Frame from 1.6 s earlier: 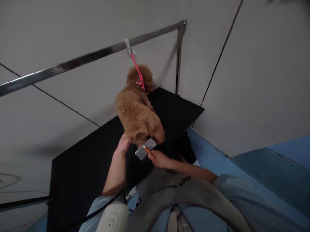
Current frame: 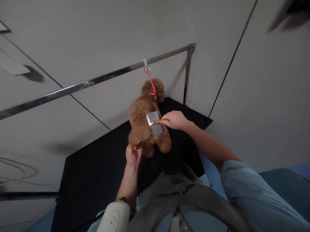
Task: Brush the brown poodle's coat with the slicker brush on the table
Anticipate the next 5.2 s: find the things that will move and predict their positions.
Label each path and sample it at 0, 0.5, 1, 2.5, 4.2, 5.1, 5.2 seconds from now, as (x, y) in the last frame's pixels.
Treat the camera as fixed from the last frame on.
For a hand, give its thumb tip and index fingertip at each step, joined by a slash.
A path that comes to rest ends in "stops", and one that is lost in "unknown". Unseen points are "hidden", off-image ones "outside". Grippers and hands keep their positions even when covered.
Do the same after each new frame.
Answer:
slicker brush with orange handle: (155, 122) (163, 116) (146, 143) (150, 146) (156, 148) (153, 137) (154, 138)
brown poodle: (145, 116) (146, 117) hidden (147, 114) hidden hidden (152, 114)
right hand: (158, 126)/(159, 126) (162, 122)/(167, 123) (157, 132)/(161, 131) (160, 133)/(163, 132) (156, 150)/(157, 152) (153, 148)/(153, 153) (154, 148)/(154, 152)

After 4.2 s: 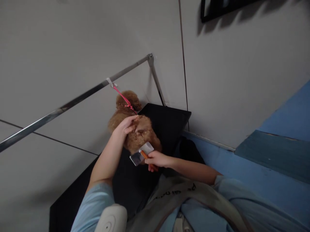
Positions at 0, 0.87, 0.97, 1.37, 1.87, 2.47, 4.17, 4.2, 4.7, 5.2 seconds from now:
slicker brush with orange handle: (143, 154) (139, 144) (141, 145) (147, 150) (148, 135) (145, 141) (156, 125) (160, 124) (156, 129) (136, 132)
right hand: (144, 156)/(146, 157) (142, 155)/(143, 160) (143, 154)/(144, 158) (147, 153)/(150, 158) (150, 140)/(150, 145) (148, 141)/(150, 140) (160, 129)/(162, 130) (160, 129)/(163, 130) (160, 130)/(161, 131) (147, 133)/(145, 134)

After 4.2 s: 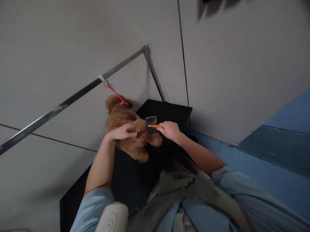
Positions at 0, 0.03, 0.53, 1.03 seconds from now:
slicker brush with orange handle: (153, 124) (157, 124) (153, 129) (131, 133)
right hand: (156, 129)/(159, 129) (157, 129)/(160, 129) (157, 130)/(158, 131) (142, 135)/(141, 135)

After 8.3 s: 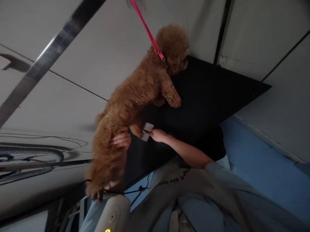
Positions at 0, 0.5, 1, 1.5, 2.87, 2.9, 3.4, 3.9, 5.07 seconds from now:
slicker brush with orange handle: (148, 132) (154, 114) (169, 105) (185, 142) (156, 139) (152, 153) (159, 134) (161, 148) (155, 171)
brown poodle: hidden hidden (144, 89) (146, 104) (144, 121) (144, 122) (145, 124) (144, 123) (147, 122)
right hand: (148, 132)/(149, 133) (155, 122)/(157, 122) (168, 110)/(168, 113) (184, 150)/(185, 147) (167, 136)/(169, 134) (164, 139)/(167, 137) (164, 141)/(167, 137) (164, 148)/(168, 145) (154, 153)/(157, 151)

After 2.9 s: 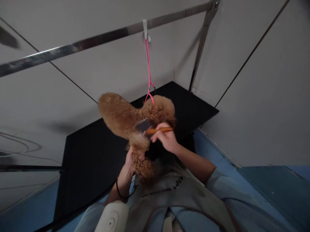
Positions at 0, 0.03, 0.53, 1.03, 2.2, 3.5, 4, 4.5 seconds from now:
slicker brush with orange handle: (147, 129) (143, 140) (150, 126) (149, 140) (141, 158) (141, 150) (138, 173) (140, 150)
brown poodle: (135, 119) (135, 119) (135, 121) (133, 121) (137, 120) (135, 128) (137, 126) (139, 125)
left hand: (135, 145)/(141, 152) (135, 145)/(141, 152) (152, 155)/(150, 148) (157, 162)/(155, 164) (152, 159)/(150, 156) (151, 182)/(150, 182) unknown
right hand: (157, 126)/(158, 126) (155, 128)/(155, 129) (154, 131)/(155, 130) (152, 138)/(155, 138) (144, 142)/(146, 141) (148, 157)/(150, 153) (141, 158)/(143, 157) (141, 154)/(142, 152)

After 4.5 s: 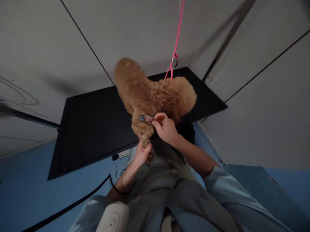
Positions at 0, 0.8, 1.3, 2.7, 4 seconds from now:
slicker brush with orange handle: (149, 120) (145, 111) (137, 126) (144, 134) (143, 133)
brown poodle: (149, 98) (147, 90) (142, 93) (149, 88) (148, 91)
left hand: (152, 144)/(149, 140) (138, 148)/(136, 147) (127, 157)/(127, 160) (153, 151)/(148, 153) (148, 155)/(148, 155)
right hand: (150, 124)/(151, 123) (156, 115)/(151, 122) (155, 124)/(151, 133) (152, 128)/(153, 132) (149, 129)/(150, 128)

